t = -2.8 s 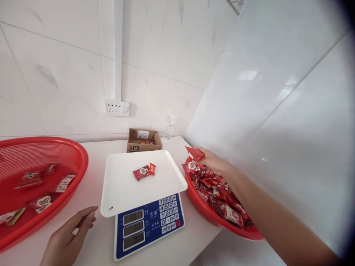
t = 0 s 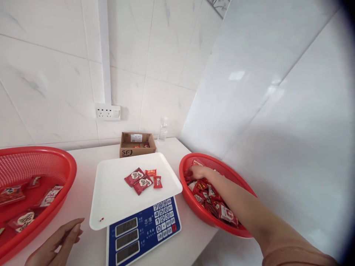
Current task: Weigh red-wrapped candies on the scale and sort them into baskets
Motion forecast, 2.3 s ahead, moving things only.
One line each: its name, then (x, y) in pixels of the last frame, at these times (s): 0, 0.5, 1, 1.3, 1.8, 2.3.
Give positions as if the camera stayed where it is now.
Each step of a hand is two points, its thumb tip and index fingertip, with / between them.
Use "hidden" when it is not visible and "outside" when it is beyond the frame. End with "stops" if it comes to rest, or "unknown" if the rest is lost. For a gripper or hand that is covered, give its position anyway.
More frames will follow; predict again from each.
small orange-red candy: hidden hidden hidden (185, 156) (150, 177) (141, 176)

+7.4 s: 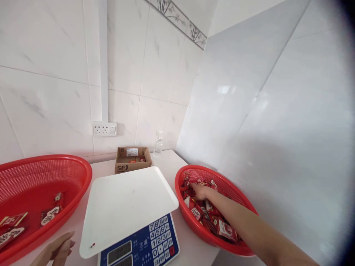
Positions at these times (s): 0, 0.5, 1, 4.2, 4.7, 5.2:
red patterned candy packet: hidden hidden (166, 182) (129, 190) stops
small red and white candy: hidden hidden (164, 160) (143, 182) stops
right hand: (191, 198)/(188, 189) (199, 181)/(196, 181) (165, 174)/(159, 172) (200, 185)/(195, 183) (186, 195)/(182, 191) (176, 180)/(176, 183)

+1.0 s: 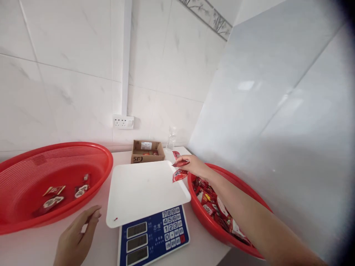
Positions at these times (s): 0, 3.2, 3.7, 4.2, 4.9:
red patterned candy packet: (180, 175) (146, 178) stops
small red and white candy: (177, 155) (156, 173) stops
red candy with yellow picture: hidden hidden hidden (185, 168) (156, 193)
right hand: (179, 167)/(173, 165) (213, 183)/(207, 180) (198, 191)/(193, 187) (189, 175)/(189, 177) (174, 168)/(170, 162)

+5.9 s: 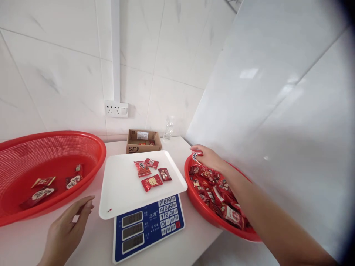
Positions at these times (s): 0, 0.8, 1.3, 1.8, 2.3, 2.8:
red patterned candy packet: (143, 168) (143, 168) (143, 168) (143, 168) (149, 164) (149, 177)
dark red candy packet: (165, 174) (165, 174) (165, 174) (165, 174) (172, 180) (177, 185)
red candy with white lettering: (197, 154) (151, 174) (151, 174) (151, 174) hidden hidden
left hand: (90, 206)/(90, 201) (88, 204)/(91, 200) (91, 203)/(93, 199) (130, 191)/(130, 180) (176, 188)/(169, 169) (158, 182)/(157, 169)
right hand: (197, 156)/(189, 149) (163, 195)/(154, 174) (189, 224)/(189, 210) (188, 213)/(185, 201) (190, 214)/(186, 205) (188, 215)/(185, 206)

